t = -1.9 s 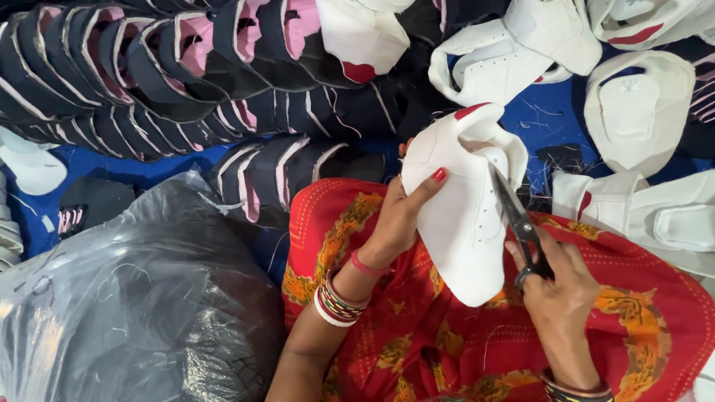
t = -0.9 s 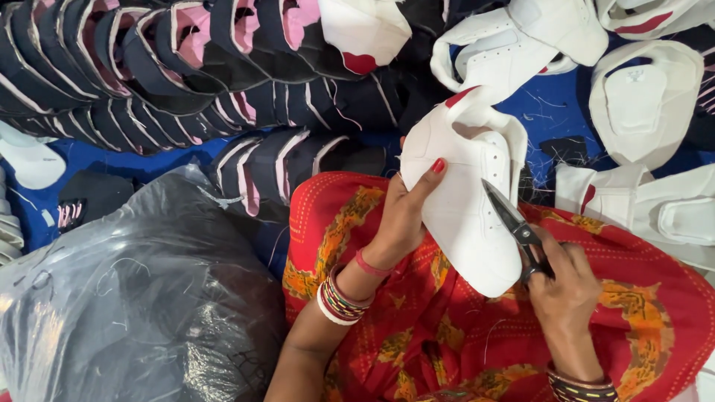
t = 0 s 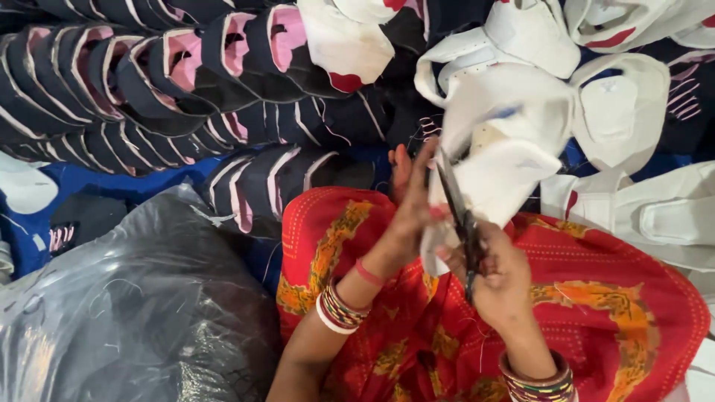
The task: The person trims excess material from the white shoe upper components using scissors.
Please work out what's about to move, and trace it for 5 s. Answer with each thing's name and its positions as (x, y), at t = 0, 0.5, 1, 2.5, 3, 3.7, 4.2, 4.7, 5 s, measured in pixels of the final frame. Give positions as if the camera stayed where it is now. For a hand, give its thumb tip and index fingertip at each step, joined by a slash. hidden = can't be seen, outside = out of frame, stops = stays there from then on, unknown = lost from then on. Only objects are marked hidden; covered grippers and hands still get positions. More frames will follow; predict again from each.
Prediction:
black-handled scissors: (464, 223) (517, 236) (509, 227) (501, 230) (570, 190) (542, 260) (538, 182) (534, 114) (465, 259)
white shoe upper with red heel: (486, 190) (449, 155) (503, 157) (516, 154) (478, 171) (502, 197) hidden hidden hidden
white shoe upper with red heel: hidden hidden hidden (607, 109) (607, 109) (607, 109) (607, 109) (595, 112) (448, 149)
left hand: (451, 213)/(437, 138) (399, 196)/(423, 159) (442, 239)/(441, 159) (453, 253)/(440, 171) (400, 206)/(442, 163) (412, 200)/(426, 167) (422, 191)/(437, 176) (416, 184)/(429, 172) (411, 177)/(421, 160)
right hand: (447, 255)/(462, 226) (506, 263)/(531, 244) (502, 248)/(519, 230) (478, 235)/(499, 218) (507, 210)/(539, 188) (536, 230)/(552, 206) outside (526, 142)/(539, 128) (490, 254)/(484, 235)

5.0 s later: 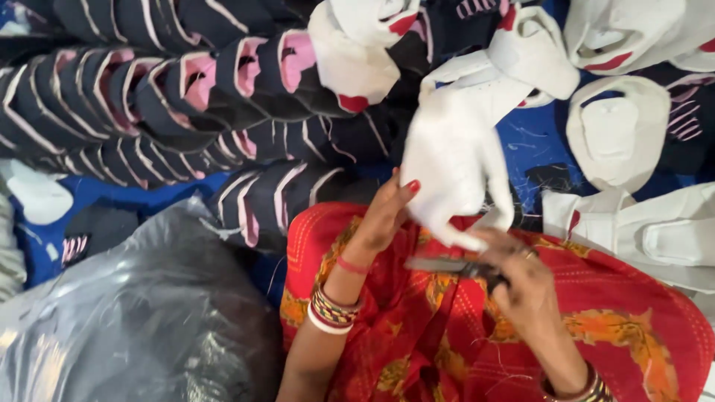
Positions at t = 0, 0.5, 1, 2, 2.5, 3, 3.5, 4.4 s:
black-handled scissors: (469, 269) (511, 248) (534, 244) (567, 215) (549, 200) (547, 248) (591, 187) (488, 243)
white shoe upper with red heel: (456, 162) (431, 173) (448, 178) (464, 178) (473, 179) (473, 211) (464, 202) (468, 192)
left hand: (417, 189)/(426, 173) (422, 200)/(426, 184) (429, 204)/(435, 193) (426, 202)/(431, 178) (423, 200)/(422, 158) (433, 192)/(432, 190) (417, 195)/(453, 183) (416, 181)/(457, 199)
right hand: (494, 265)/(488, 246) (510, 273)/(540, 247) (509, 271)/(537, 253) (537, 247)/(538, 237) (532, 221)/(521, 222) (532, 208)/(518, 200) (520, 205)/(550, 183) (491, 275)/(506, 254)

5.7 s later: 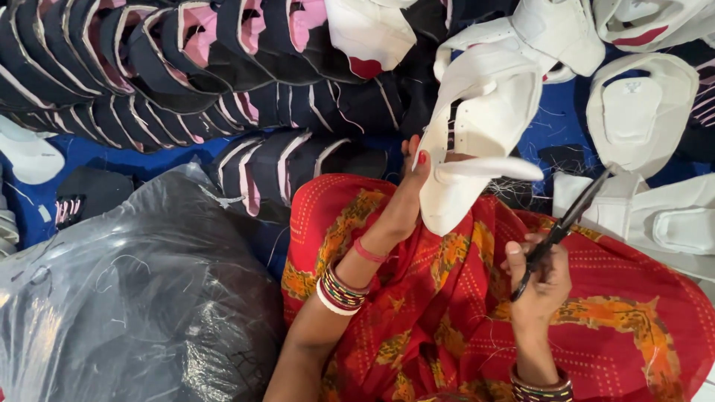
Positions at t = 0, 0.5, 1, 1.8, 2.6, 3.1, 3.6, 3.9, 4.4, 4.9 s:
black-handled scissors: (556, 232) (560, 217) (561, 157) (564, 33) outside (681, 204) (560, 159) (557, 154) (501, 235) (467, 233)
white shoe upper with red heel: (475, 140) (504, 162) hidden hidden hidden hidden hidden hidden hidden hidden
white shoe upper with red heel: (371, 36) (371, 36) (371, 36) (426, 78) (539, 181) (445, 147) (469, 160) (484, 165) (430, 150) (449, 159)
left hand: (422, 154)/(422, 138) (446, 181)/(431, 147) (419, 168)/(436, 170) (390, 145)/(400, 135) (503, 221)/(481, 156) (395, 145)/(387, 116) (411, 150)/(395, 136) (465, 205)/(459, 189) (420, 167)/(422, 152) (432, 180)/(433, 166)
right hand: (514, 247)/(529, 241) (521, 226)/(536, 205) unknown

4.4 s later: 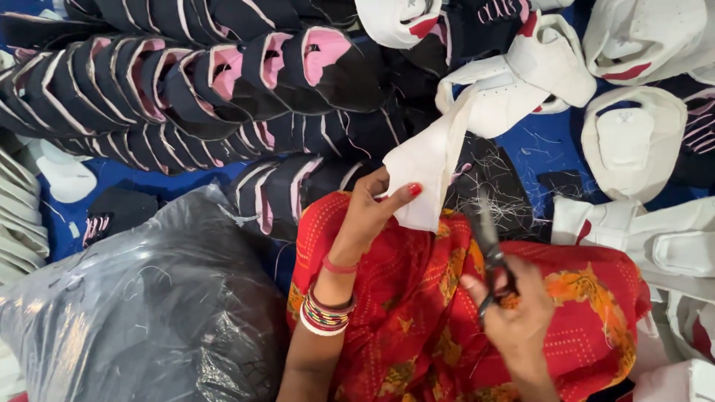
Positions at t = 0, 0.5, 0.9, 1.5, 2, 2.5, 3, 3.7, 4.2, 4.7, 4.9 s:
black-handled scissors: (493, 255) (462, 252) (460, 276) (477, 244) (492, 244) (532, 221) (618, 225) (550, 140) (516, 98) (584, 200) (609, 224)
white shoe upper with red heel: (427, 173) (445, 182) (434, 177) (452, 188) (447, 187) (469, 143) (499, 192) (514, 112) (511, 138) (483, 168) (497, 186)
left hand: (416, 189)/(418, 176) (428, 201)/(430, 188) (420, 195)/(422, 182) (432, 210)/(436, 193) (437, 212)/(435, 197) (458, 228)/(443, 208) (397, 175)/(444, 173) (430, 193)/(447, 185) (430, 194)/(441, 184) (415, 181)/(435, 168) (431, 200)/(445, 166)
right hand: (473, 277)/(504, 257) (440, 285)/(456, 263) (443, 316)/(450, 295) (464, 267)/(485, 254) (481, 263)/(502, 253) (521, 247)/(548, 236) (573, 247)/(578, 239) outside (482, 115)/(503, 122) (543, 215)/(552, 210) (583, 242)/(567, 232)

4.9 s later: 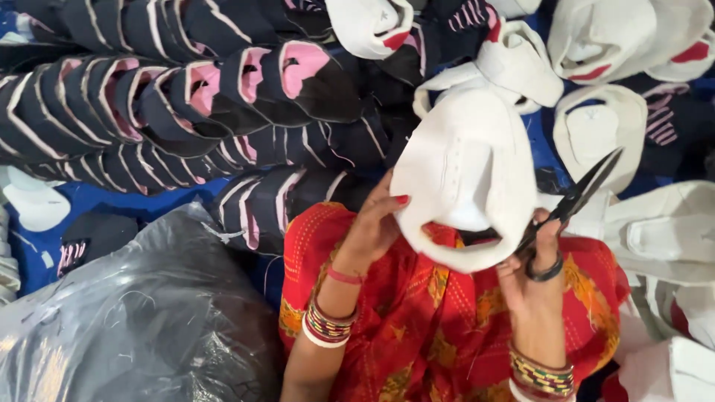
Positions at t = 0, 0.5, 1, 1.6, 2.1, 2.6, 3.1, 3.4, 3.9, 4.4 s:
black-handled scissors: (567, 204) (582, 215) (523, 225) (480, 244) (493, 236) (503, 222) (530, 234) (500, 247) (493, 248) (489, 238)
white shoe upper with red heel: (465, 179) (475, 181) (450, 176) (425, 157) (436, 163) (447, 154) (448, 155) (469, 150) (440, 157) (451, 155)
left hand: (406, 197)/(416, 164) (412, 207)/(406, 171) (427, 214)/(432, 205) (416, 198)/(420, 185) (422, 202)/(422, 185) (424, 209)/(430, 186) (425, 208)/(431, 188) (422, 208)/(432, 188) (410, 198)/(424, 173) (418, 204)/(432, 178)
right hand: (547, 224)/(532, 216) (514, 243)/(535, 229) (486, 235)/(510, 223) (481, 273)/(504, 246) (495, 263)/(507, 238) (501, 250)/(526, 222) (509, 244)/(525, 224) (516, 214)/(486, 213) (484, 276)/(516, 258) (477, 263)/(508, 244)

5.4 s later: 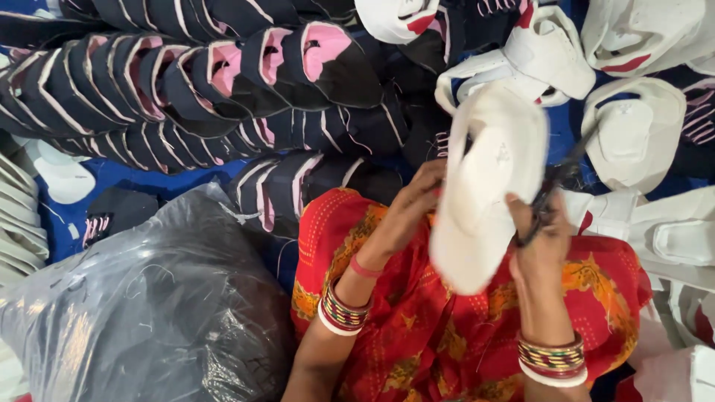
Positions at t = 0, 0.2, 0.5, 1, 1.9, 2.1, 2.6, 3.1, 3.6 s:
black-handled scissors: (553, 184) (622, 162) (591, 156) (480, 224) (496, 206) (495, 205) (498, 207) (493, 229) (516, 247)
white shoe upper with red heel: (489, 184) (499, 158) (482, 153) (441, 138) (476, 139) (477, 141) (483, 145) (473, 142) (473, 143)
left hand: (439, 196)/(458, 182) (399, 188)/(441, 176) (383, 192)/(431, 191) (381, 201)/(419, 188) (410, 223)/(426, 148) (409, 223)/(428, 149) (415, 226)/(432, 154) (411, 220)/(417, 149) (404, 212)/(431, 164)
right hand: (497, 199)/(496, 188) (547, 178)/(578, 169) (534, 182)/(566, 168) (472, 253)/(496, 227) (476, 236)/(505, 212) (476, 232)/(503, 207) (480, 235)/(505, 211) (469, 257)/(481, 233) (477, 246)/(490, 229)

